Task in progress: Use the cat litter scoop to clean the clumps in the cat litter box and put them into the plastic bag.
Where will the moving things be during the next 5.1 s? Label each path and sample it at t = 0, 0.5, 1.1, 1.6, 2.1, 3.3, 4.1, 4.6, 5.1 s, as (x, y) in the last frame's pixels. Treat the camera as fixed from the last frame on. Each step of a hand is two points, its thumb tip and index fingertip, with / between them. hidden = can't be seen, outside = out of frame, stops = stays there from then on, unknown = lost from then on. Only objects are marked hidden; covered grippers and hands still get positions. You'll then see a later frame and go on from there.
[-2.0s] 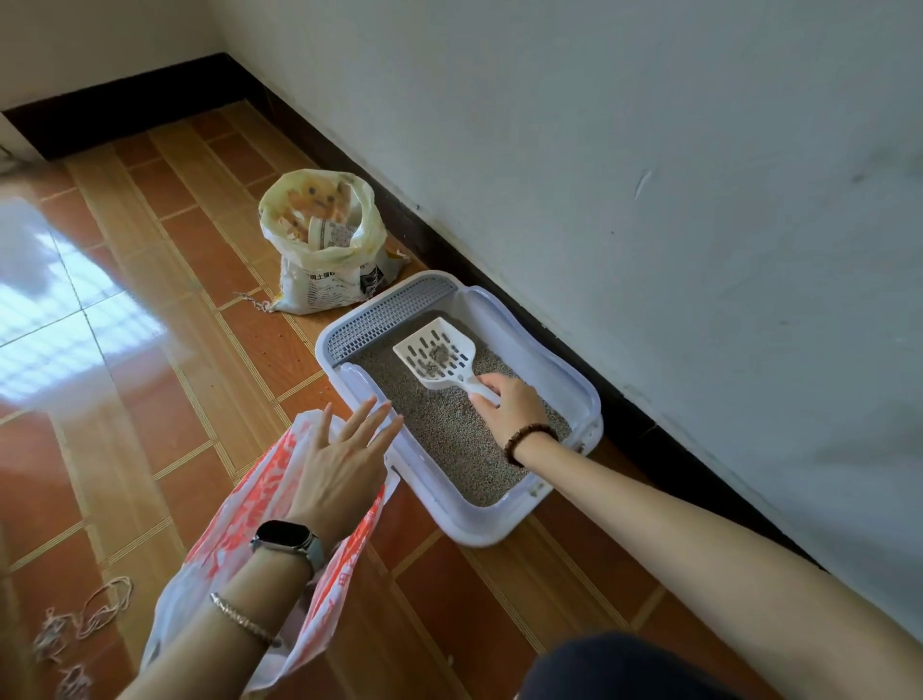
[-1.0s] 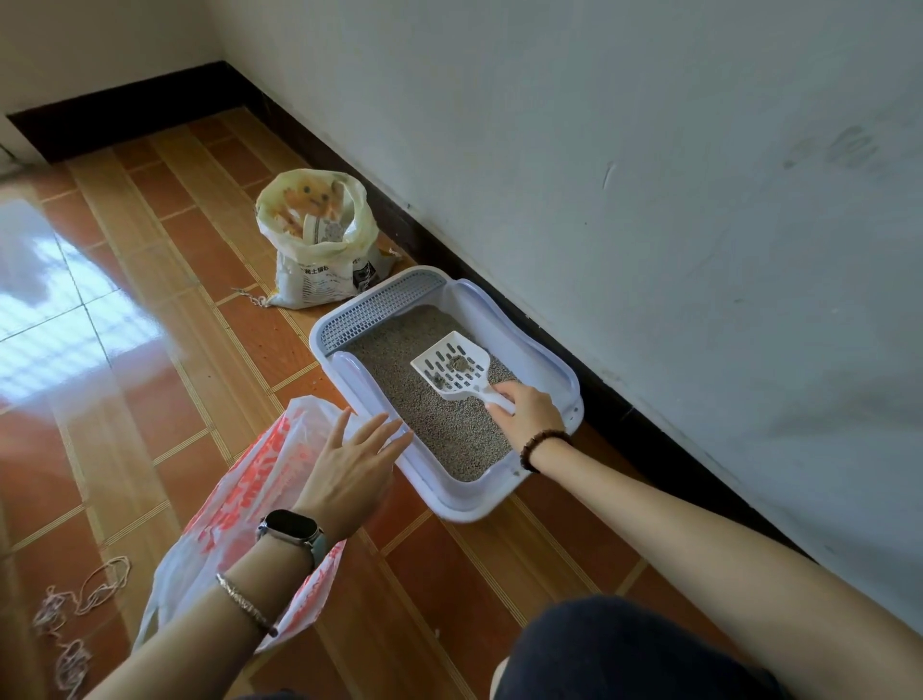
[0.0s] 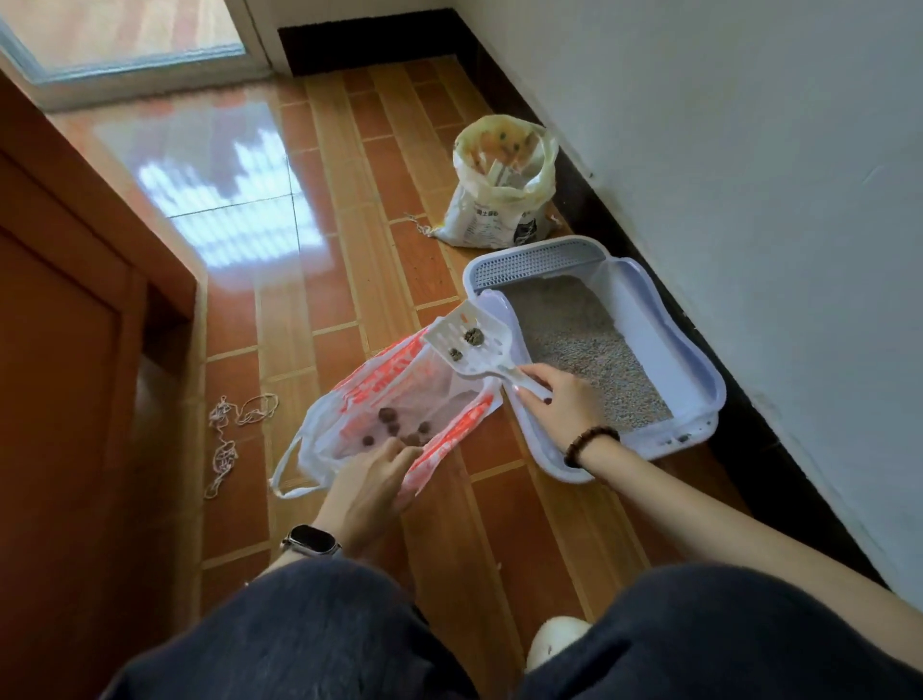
white slotted litter scoop: (483, 354) (431, 388) (422, 399) (478, 328) (634, 357) (552, 304) (580, 315) (610, 320) (618, 329)
white plastic bag with red print: (392, 411) (393, 412) (390, 413) (395, 413) (374, 404) stops
left hand: (416, 494)/(421, 464) (394, 495)/(399, 479) (393, 498)/(399, 480) (417, 473)/(418, 454) (525, 403)/(533, 384) (504, 348)/(525, 326) (499, 368)/(524, 332) (507, 398)/(532, 369) (520, 402)/(530, 385)
right hand: (518, 384)/(517, 370) (483, 416)/(476, 400) (475, 395)/(464, 394) (511, 363)/(513, 345) (653, 369)/(661, 381) (557, 321)/(562, 324) (589, 351)/(588, 349) (618, 361)/(618, 349) (627, 367)/(627, 366)

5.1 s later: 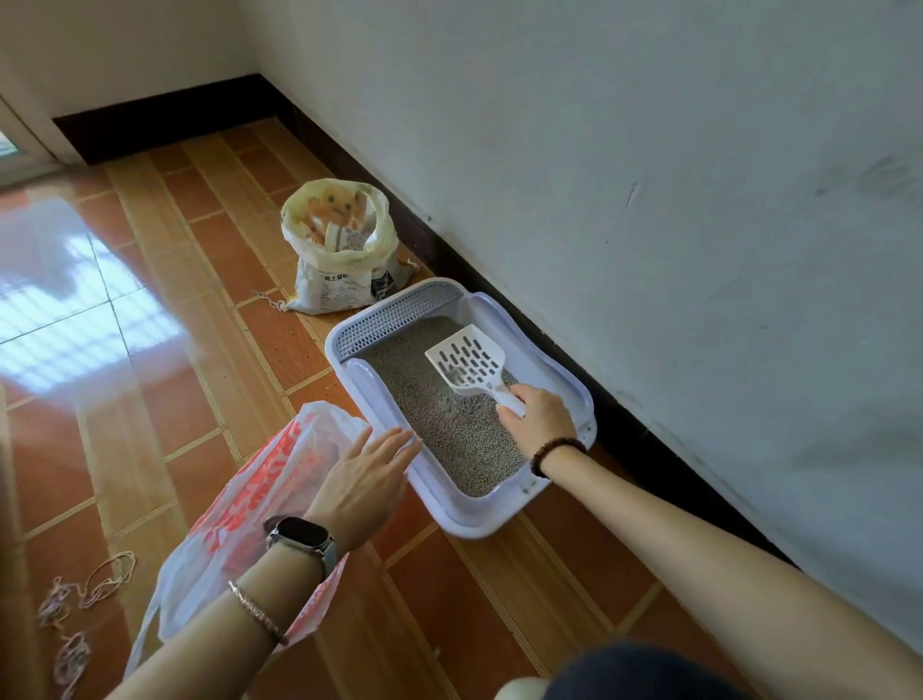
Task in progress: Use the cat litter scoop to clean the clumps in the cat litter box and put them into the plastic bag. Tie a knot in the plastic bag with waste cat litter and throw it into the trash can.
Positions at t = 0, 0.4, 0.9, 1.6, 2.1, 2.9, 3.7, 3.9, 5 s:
white slotted litter scoop: (477, 372) (479, 379) (483, 385) (515, 401) (502, 419) (482, 430) stops
white plastic bag with red print: (252, 520) (252, 520) (252, 520) (252, 520) (252, 520) (252, 520) (293, 521) (290, 522) (296, 532)
left hand: (404, 474)/(414, 448) (401, 480)/(416, 446) (401, 484)/(415, 446) (401, 484)/(415, 446) (404, 481)/(416, 443) (380, 478)/(383, 452) (197, 607)/(188, 575) (200, 614)/(184, 593) (146, 620)/(152, 619)
right hand: (500, 402)/(502, 400) (515, 405)/(514, 391) (536, 393)/(526, 392) (536, 415)/(539, 414) (531, 419)/(533, 422) (470, 405)/(470, 388) (323, 484)/(310, 456) (338, 480)/(324, 446) (350, 478)/(367, 473)

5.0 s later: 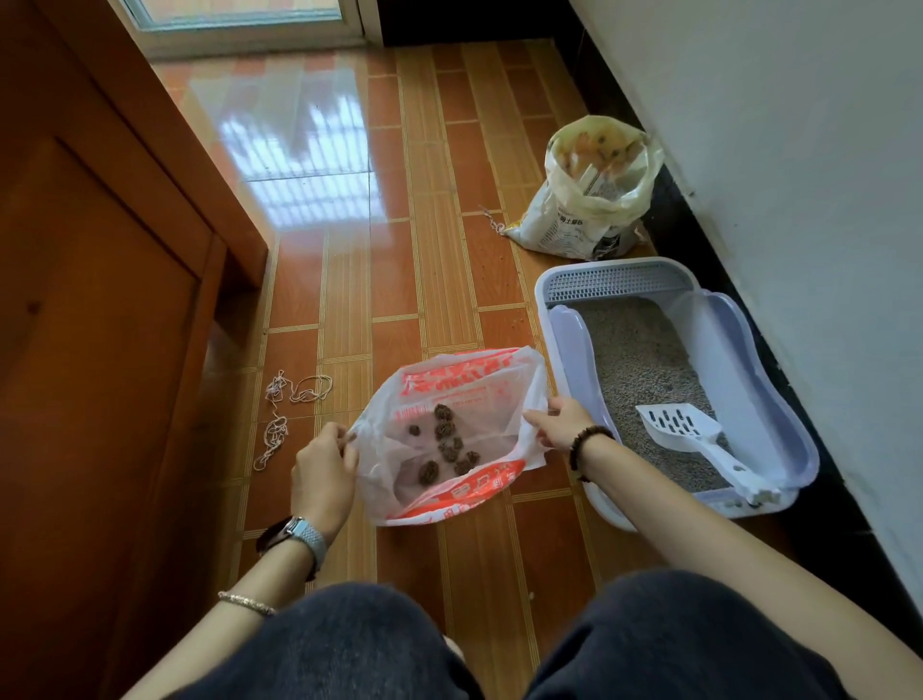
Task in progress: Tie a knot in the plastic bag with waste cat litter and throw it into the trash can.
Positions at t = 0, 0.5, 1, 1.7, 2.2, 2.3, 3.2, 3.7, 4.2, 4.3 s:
white plastic bag with red print: (448, 433) (454, 427) (461, 408) (472, 416) (486, 398) (489, 389) (485, 376) (476, 384) (477, 399) (480, 406)
left hand: (349, 441)/(352, 442) (410, 380)/(414, 382) (422, 347)/(425, 330) (492, 328)/(481, 310) (451, 238)/(460, 257) (449, 238)/(458, 257) (475, 315)/(444, 240) (432, 344)/(419, 316) (429, 316)/(429, 328) (440, 319)/(432, 322)
right hand: (525, 416)/(535, 418) (508, 394)/(516, 402) (515, 378)/(511, 326) (487, 312)/(475, 258) (521, 396)/(523, 390) (528, 383)/(528, 364) (525, 326)/(511, 344) (527, 325)/(514, 336) (535, 317)/(519, 331) (532, 320)/(519, 326)

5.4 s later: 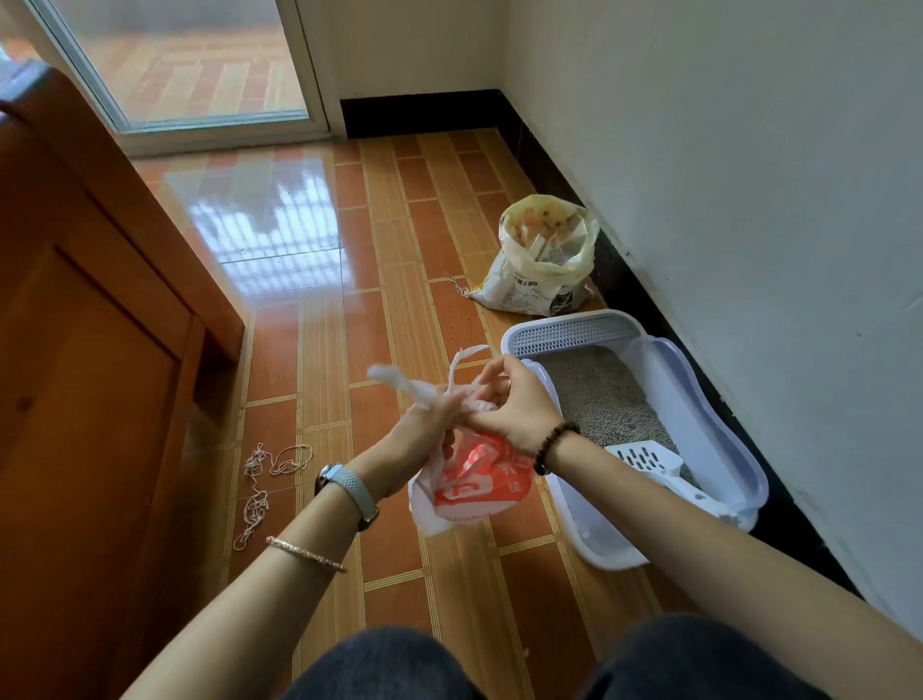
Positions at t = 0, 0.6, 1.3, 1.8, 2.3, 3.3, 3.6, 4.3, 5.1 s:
white plastic bag with red print: (469, 472) (438, 479) (448, 474) (457, 478) (455, 473) (452, 470) (452, 469) (463, 469) (461, 473)
left hand: (473, 397)/(488, 404) (440, 402)/(445, 443) (458, 458)/(461, 412) (449, 428)/(442, 403) (440, 431)/(437, 410) (335, 460)/(355, 487) (340, 452)/(358, 481) (437, 458)/(425, 431) (413, 458)/(403, 471)
right hand: (450, 412)/(478, 382) (482, 370)/(471, 371) (463, 398)/(453, 387) (447, 405)/(431, 403) (474, 392)/(460, 406) (544, 402)/(550, 419) (543, 396)/(552, 413) (485, 435)/(482, 430) (496, 438)/(498, 439)

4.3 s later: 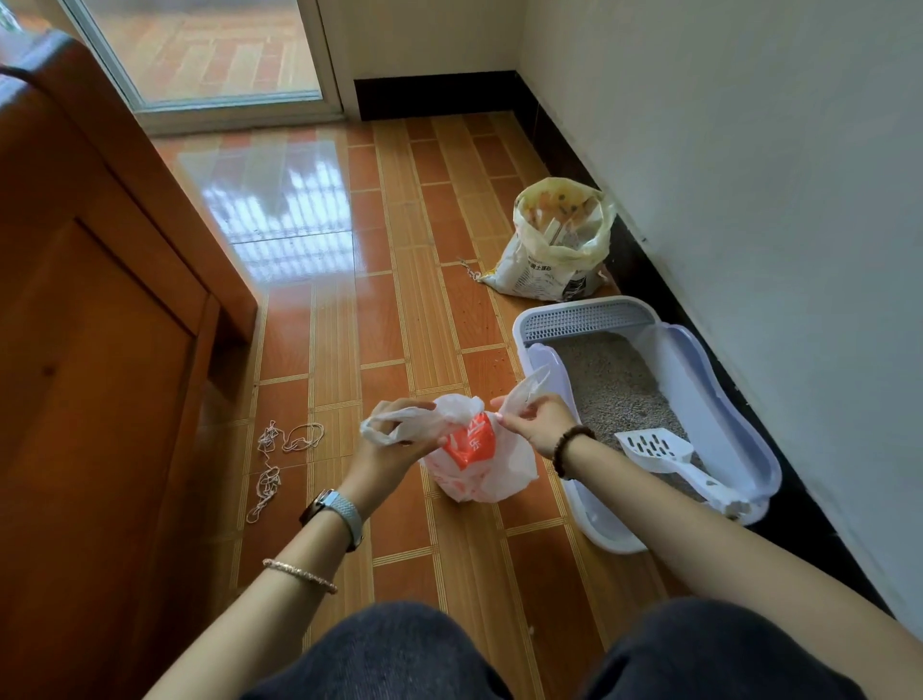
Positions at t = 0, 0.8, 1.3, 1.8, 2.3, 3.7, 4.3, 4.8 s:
white plastic bag with red print: (475, 449) (472, 453) (493, 395) (482, 416) (484, 391) hidden hidden hidden
left hand: (449, 436)/(437, 410) (425, 437)/(415, 449) (488, 343)/(475, 357) (486, 374)/(485, 333) (487, 360)/(467, 373) unknown
right hand: (496, 416)/(493, 412) (508, 419)/(509, 420) (482, 342)/(492, 350) (479, 359)/(468, 352) (481, 324)/(486, 328) unknown

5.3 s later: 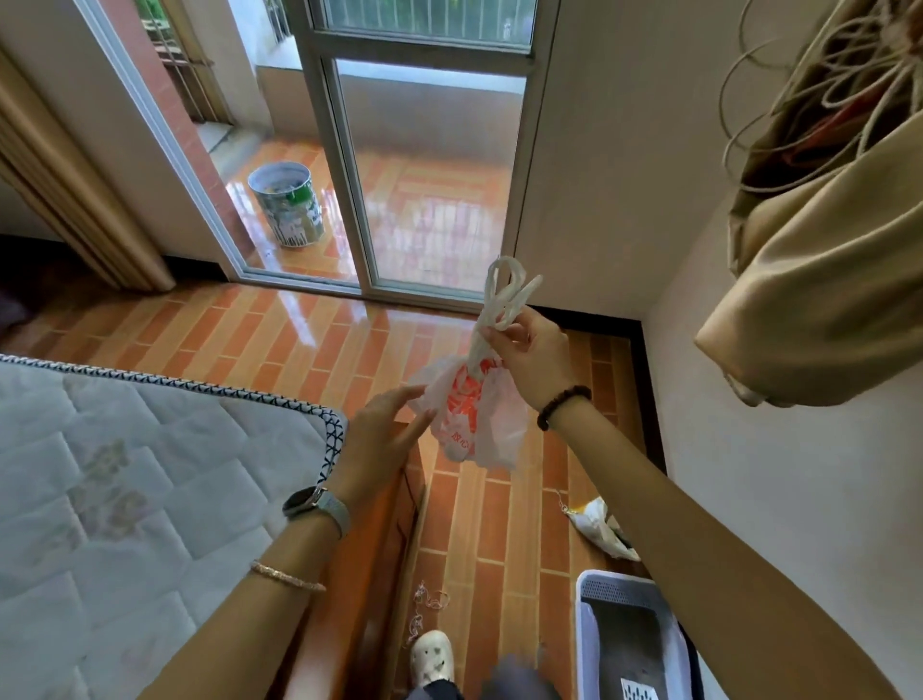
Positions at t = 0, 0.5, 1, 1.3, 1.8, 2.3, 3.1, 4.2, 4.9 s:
white plastic bag with red print: (473, 404) (452, 280) (432, 183) (398, 164) (311, 113) (267, 81) (200, 53) (233, 60) (269, 137)
left hand: (437, 411)/(429, 389) (423, 297)/(411, 288) (404, 209)/(399, 201) (370, 188)/(366, 188) (290, 136)/(288, 139) (245, 100)/(244, 99) (179, 63)/(179, 62) (222, 70)/(224, 71) (259, 134)/(261, 133)
right hand: (484, 325)/(486, 313) (455, 209)/(456, 204) (425, 136)/(426, 130) (387, 118)/(390, 116) (299, 76)/(305, 77) (252, 48)/(258, 47) (189, 19)/(198, 28) (241, 46)/(241, 46) (277, 131)/(279, 135)

